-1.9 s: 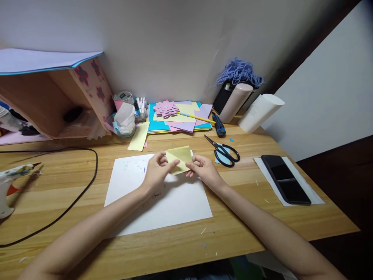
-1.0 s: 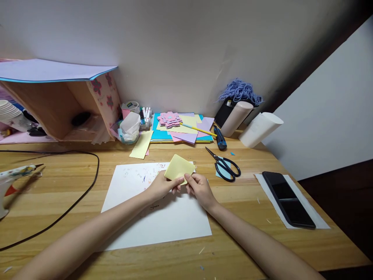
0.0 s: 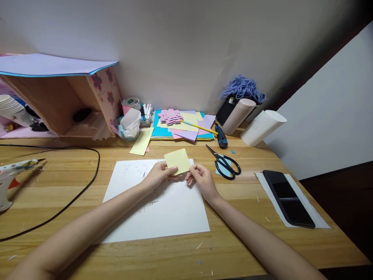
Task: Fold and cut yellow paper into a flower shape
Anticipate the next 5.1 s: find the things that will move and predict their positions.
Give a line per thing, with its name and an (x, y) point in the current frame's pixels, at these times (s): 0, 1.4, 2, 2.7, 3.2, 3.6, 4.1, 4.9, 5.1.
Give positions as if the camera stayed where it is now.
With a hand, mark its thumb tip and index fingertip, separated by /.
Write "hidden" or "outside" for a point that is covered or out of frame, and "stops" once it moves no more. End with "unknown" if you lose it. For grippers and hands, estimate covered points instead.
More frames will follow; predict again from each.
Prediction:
left hand: (177, 164)/(181, 165) (179, 174)/(184, 170) (181, 176)/(186, 167) (181, 173)/(183, 163) (182, 172)/(183, 164) (182, 174)/(181, 165) (183, 173)/(181, 165) (182, 171)/(182, 171) (183, 172)/(181, 178)
right hand: (189, 167)/(190, 175) (183, 176)/(181, 176) (181, 176)/(181, 177) (184, 171)/(188, 170) (184, 171)/(190, 172) (183, 172)/(189, 172) (184, 172)/(190, 162) (190, 165)/(190, 162) (191, 165)/(191, 162)

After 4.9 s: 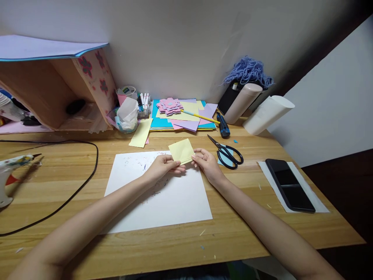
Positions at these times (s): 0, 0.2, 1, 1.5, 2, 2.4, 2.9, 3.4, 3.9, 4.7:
folded yellow paper: (182, 151) (182, 152) (183, 153) (183, 153) (189, 172) (182, 171) (182, 176) (182, 181) stops
left hand: (183, 162)/(183, 162) (184, 163)/(183, 169) (186, 165)/(183, 167) (184, 164)/(182, 167) (179, 166)/(176, 171) (176, 158)/(176, 163) (179, 162)/(178, 167) (179, 165)/(179, 171) (179, 166)/(179, 171) (181, 163)/(176, 171)
right hand: (192, 156)/(192, 153) (193, 156)/(193, 153) (187, 164)/(186, 167) (194, 158)/(188, 166) (191, 161)/(189, 155) (188, 161)/(186, 157) (186, 163)/(183, 163) (186, 167)/(182, 167) (184, 168)/(183, 172) (185, 169)/(181, 171)

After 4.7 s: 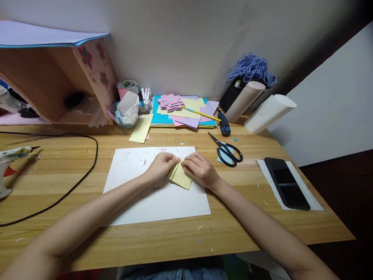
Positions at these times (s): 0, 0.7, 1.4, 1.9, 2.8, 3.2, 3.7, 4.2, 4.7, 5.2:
folded yellow paper: (180, 176) (179, 174) (184, 181) (183, 181) (180, 180) (179, 176) (178, 176) (180, 175) (179, 170) (185, 150)
left hand: (181, 159)/(176, 167) (180, 158)/(176, 164) (183, 165)/(181, 170) (183, 164)/(181, 170) (186, 164)/(181, 168) (184, 161)/(179, 167) (182, 163)/(180, 169) (182, 164)/(178, 169) (179, 155)/(178, 164) (176, 148)/(182, 160)
right hand: (185, 165)/(181, 167) (186, 164)/(182, 165) (186, 169)/(188, 172) (185, 174)/(191, 173) (187, 173)/(186, 178) (184, 171)/(187, 175) (184, 167)/(185, 173) (185, 165)/(187, 169) (190, 163)/(182, 162) (202, 158)/(193, 152)

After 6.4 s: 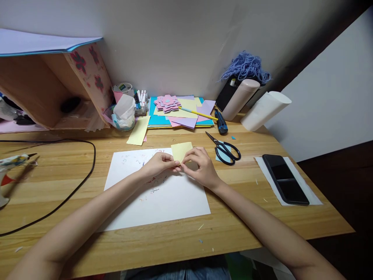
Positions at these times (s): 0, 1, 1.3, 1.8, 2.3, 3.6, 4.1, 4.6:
folded yellow paper: (181, 152) (181, 150) (178, 152) (178, 150) (178, 150) (182, 150) (180, 149) (185, 160)
right hand: (183, 165)/(183, 165) (186, 157)/(193, 155) (185, 158)/(192, 156) (182, 160)/(181, 162) (184, 158)/(183, 163) (182, 164)/(182, 164) (188, 155)/(182, 163) (192, 154)/(187, 148)

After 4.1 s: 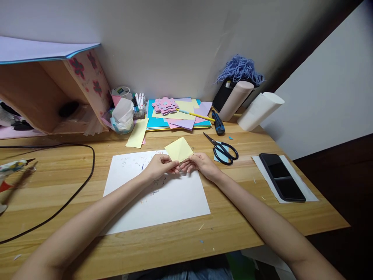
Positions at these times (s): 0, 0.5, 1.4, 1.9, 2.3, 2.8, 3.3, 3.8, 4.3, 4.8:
folded yellow paper: (179, 150) (184, 161) (180, 172) (180, 177) (179, 178) (180, 179) (179, 180) (178, 179) (177, 178) (181, 182)
right hand: (186, 156)/(181, 165) (190, 155)/(186, 149) (185, 161)/(183, 160) (183, 163)/(181, 163) (183, 163)/(181, 163) (182, 164)/(180, 163) (183, 165)/(180, 167) (182, 166)/(178, 167) (183, 167)/(180, 169) (184, 173)/(183, 170)

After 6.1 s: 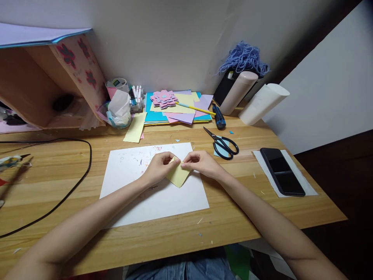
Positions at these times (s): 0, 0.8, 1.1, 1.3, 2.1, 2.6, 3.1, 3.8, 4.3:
folded yellow paper: (178, 173) (177, 173) (175, 174) (175, 172) (176, 171) (175, 170) (176, 171) (180, 154) (181, 152)
left hand: (180, 160)/(179, 164) (180, 163)/(178, 166) (179, 162)/(178, 166) (179, 160)/(176, 164) (179, 160)/(176, 165) (176, 154)/(174, 163) (175, 154)/(173, 165) (182, 171)/(180, 142) (179, 161)/(181, 144)
right hand: (183, 166)/(184, 166) (184, 167)/(184, 169) (184, 167)/(184, 168) (186, 166)/(181, 164) (186, 164)/(181, 162) (186, 164)/(183, 165) (185, 164)/(186, 165) (187, 149)/(191, 154) (182, 159)/(181, 148)

